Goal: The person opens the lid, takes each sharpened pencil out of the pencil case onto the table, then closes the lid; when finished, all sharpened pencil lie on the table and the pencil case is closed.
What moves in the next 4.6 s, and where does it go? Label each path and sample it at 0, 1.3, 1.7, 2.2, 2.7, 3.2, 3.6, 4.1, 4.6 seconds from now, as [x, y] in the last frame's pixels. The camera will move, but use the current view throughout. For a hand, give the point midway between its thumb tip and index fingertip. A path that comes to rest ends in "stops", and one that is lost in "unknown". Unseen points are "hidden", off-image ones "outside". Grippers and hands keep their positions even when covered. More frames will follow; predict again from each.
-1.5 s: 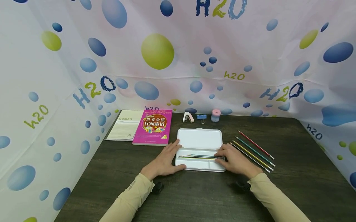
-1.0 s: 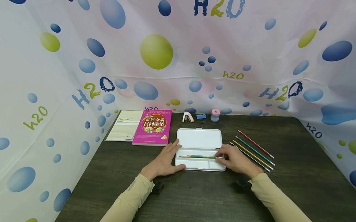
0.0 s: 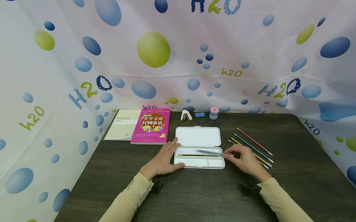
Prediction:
teal and black striped pencil: [215, 153] [247, 156] stops
right hand: [224, 156] [258, 166] [256, 168] [253, 162] [235, 156] [216, 157] stops

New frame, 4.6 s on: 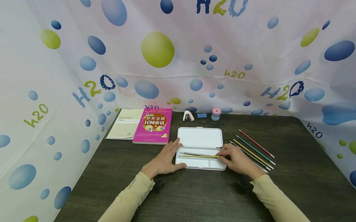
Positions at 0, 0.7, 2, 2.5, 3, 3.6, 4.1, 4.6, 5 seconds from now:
yellow pencil: [202, 157] [204, 156] [242, 157] [247, 160] stops
right hand: [216, 158] [219, 160] [258, 167] [264, 172] [263, 174] [260, 172] [240, 159] [218, 158] [215, 160]

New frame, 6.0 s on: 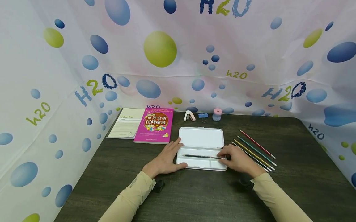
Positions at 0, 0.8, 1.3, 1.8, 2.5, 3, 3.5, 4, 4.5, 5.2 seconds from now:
black and white striped pencil: [202, 157] [204, 156] [216, 153] [244, 157] [248, 163] stops
right hand: [218, 159] [221, 159] [233, 159] [261, 169] [265, 178] [264, 180] [260, 173] [226, 161] [217, 161] [218, 161]

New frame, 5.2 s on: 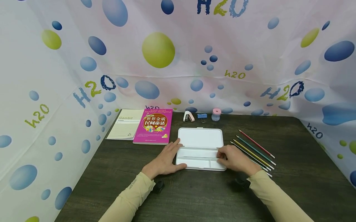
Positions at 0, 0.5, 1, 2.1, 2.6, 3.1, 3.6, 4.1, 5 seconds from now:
light teal pencil: hidden [201, 157] [208, 153] [247, 163] [245, 166] [246, 166] [246, 167] [246, 167] hidden
right hand: [218, 161] [218, 159] [224, 158] [268, 178] [262, 180] [262, 181] [262, 178] [247, 160] [222, 129]

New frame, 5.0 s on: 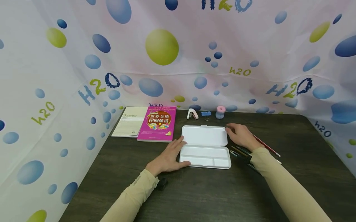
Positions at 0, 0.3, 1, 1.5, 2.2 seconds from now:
white plastic pencil case: [205, 147] [205, 147] [205, 147] [206, 151] [207, 156]
right hand: [226, 128] [224, 129] [228, 131] [231, 140] [229, 156]

